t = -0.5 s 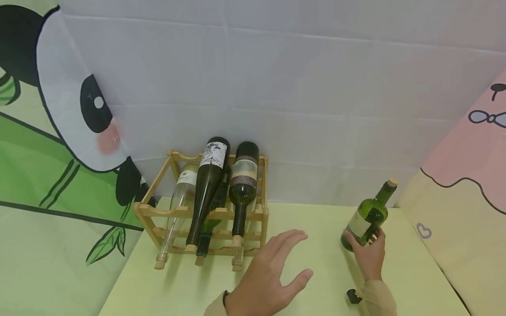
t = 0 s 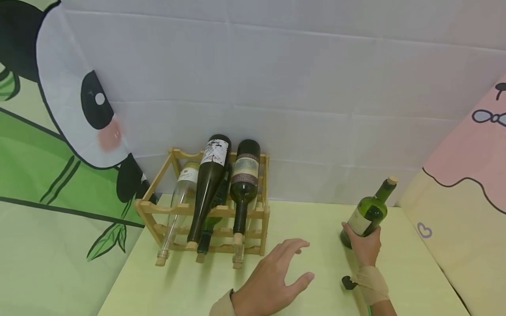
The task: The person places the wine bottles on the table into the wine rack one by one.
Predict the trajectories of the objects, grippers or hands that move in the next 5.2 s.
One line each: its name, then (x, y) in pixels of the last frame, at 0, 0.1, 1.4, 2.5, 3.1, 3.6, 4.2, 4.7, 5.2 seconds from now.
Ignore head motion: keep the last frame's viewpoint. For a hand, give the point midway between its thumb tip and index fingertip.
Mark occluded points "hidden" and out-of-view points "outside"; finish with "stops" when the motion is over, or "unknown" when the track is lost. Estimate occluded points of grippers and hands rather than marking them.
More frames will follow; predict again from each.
green wine bottle with gray and white labels: (366, 217) (366, 217) (352, 229) (328, 246) (318, 253) (313, 256) (314, 258) (314, 252) (305, 233)
left hand: (303, 257) (302, 257) (294, 253) (282, 244) (294, 271) (288, 282) (282, 287) (278, 284) (266, 270)
right hand: (349, 221) (348, 221) (332, 233) (325, 239) (319, 242) (314, 244) (317, 245) (334, 235) unknown

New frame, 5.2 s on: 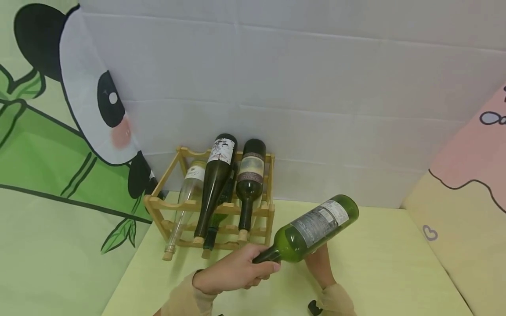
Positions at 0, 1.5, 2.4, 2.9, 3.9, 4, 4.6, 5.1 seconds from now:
green wine bottle with gray and white labels: (310, 231) (231, 178) (177, 177) (170, 183) (170, 186) (170, 186) (174, 180) (177, 176)
left hand: (270, 266) (204, 229) (161, 228) (158, 231) (162, 227) (162, 227) (162, 222) (166, 213)

